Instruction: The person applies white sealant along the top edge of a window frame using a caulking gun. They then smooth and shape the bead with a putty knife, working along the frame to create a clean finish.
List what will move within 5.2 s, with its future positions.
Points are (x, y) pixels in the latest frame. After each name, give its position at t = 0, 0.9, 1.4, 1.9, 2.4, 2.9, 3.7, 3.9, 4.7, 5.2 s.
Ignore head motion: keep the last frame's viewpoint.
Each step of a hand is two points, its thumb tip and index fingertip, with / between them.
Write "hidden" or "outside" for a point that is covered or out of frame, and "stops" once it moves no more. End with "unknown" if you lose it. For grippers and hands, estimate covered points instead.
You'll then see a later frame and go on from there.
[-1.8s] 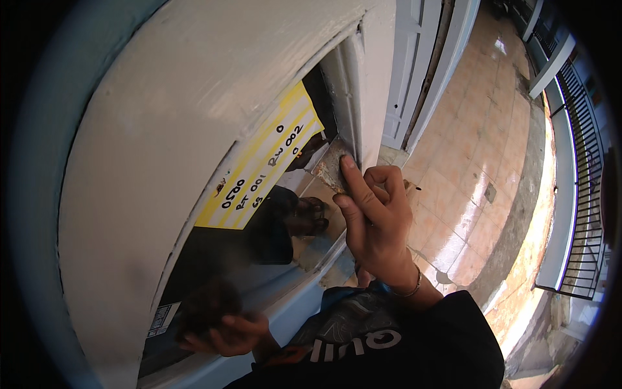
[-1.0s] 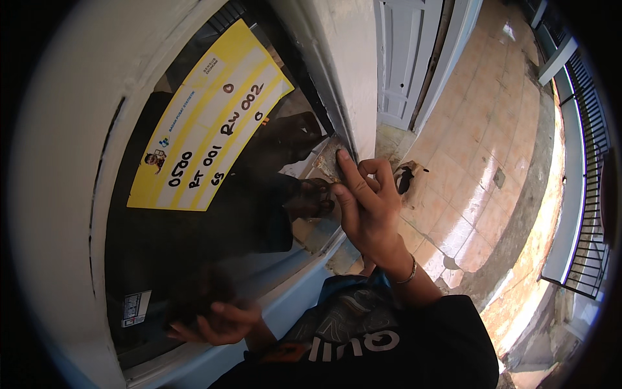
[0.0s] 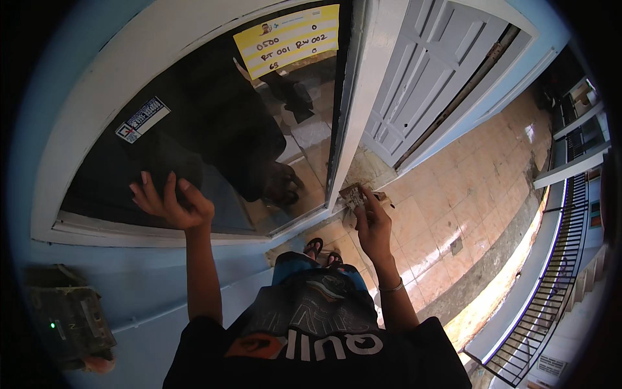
rusty putty knife with wooden handle: (354, 199) (321, 154) (326, 98) (324, 102) (325, 109) (325, 99) (323, 82) (328, 100) (320, 118) (317, 132)
left hand: (181, 182)/(169, 172) (153, 207)/(138, 198) (162, 205)/(138, 192) (163, 208)/(137, 194) (162, 208)/(136, 195) (162, 208)/(137, 196) (163, 209)/(138, 196) (162, 208)/(138, 196) (158, 210)/(134, 197) (155, 209)/(131, 195)
right hand: (357, 211)/(362, 190) (327, 179)/(325, 155) (331, 134)/(328, 104) (323, 136)/(326, 109) (323, 135)/(326, 110) (324, 126)/(327, 97) (323, 121)/(325, 91) (324, 120)/(328, 93) (315, 139)/(321, 117) (314, 153)/(321, 134)

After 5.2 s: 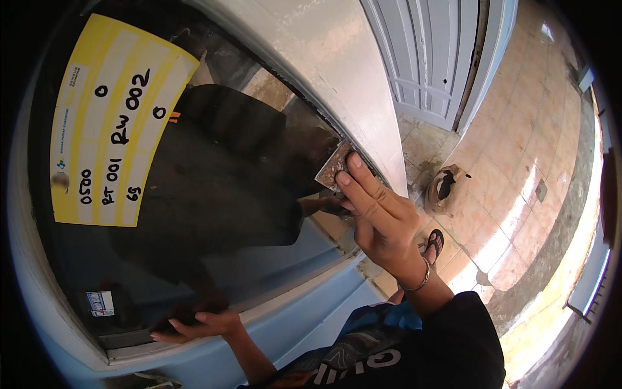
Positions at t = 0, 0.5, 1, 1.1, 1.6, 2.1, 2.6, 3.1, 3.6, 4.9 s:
rusty putty knife with wooden handle: (336, 169) (313, 149) (346, 172) (345, 169) (346, 171) (391, 212) (456, 242) (464, 336) (425, 345) (434, 359)
left hand: (196, 317)/(165, 316) (195, 316)/(164, 316) (195, 315)/(165, 315) (195, 314)/(165, 313) (195, 313)/(165, 312) (200, 306)/(174, 305) (399, 185)/(333, 139) (354, 258)/(350, 250) (358, 97)/(258, 59) (358, 190)/(329, 163)
right hand: (346, 197)/(340, 175) (339, 195)/(331, 173) (358, 197)/(352, 178) (359, 198)/(352, 178) (360, 194)/(350, 180) (390, 226)/(387, 210) (455, 252)/(454, 240) (468, 332)/(468, 329) (424, 346)/(424, 345) (435, 354)/(435, 351)

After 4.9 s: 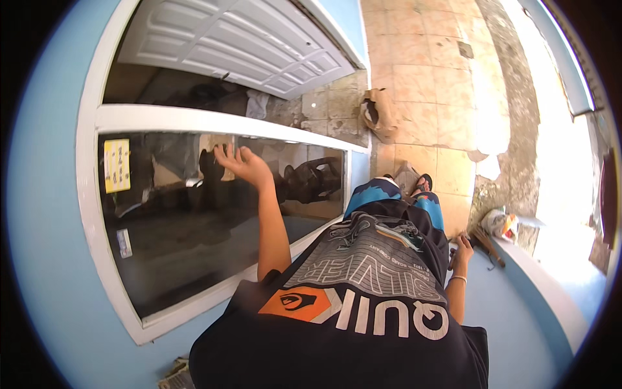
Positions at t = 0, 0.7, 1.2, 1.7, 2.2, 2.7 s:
rusty putty knife with wooden handle: (464, 240) (292, 169) (268, 154) stops
left hand: (243, 149)/(217, 148) (257, 173)/(260, 167) (253, 141)/(265, 139) stops
right hand: (458, 235)/(460, 234) (281, 155)/(280, 147) (258, 145)/(260, 147) stops

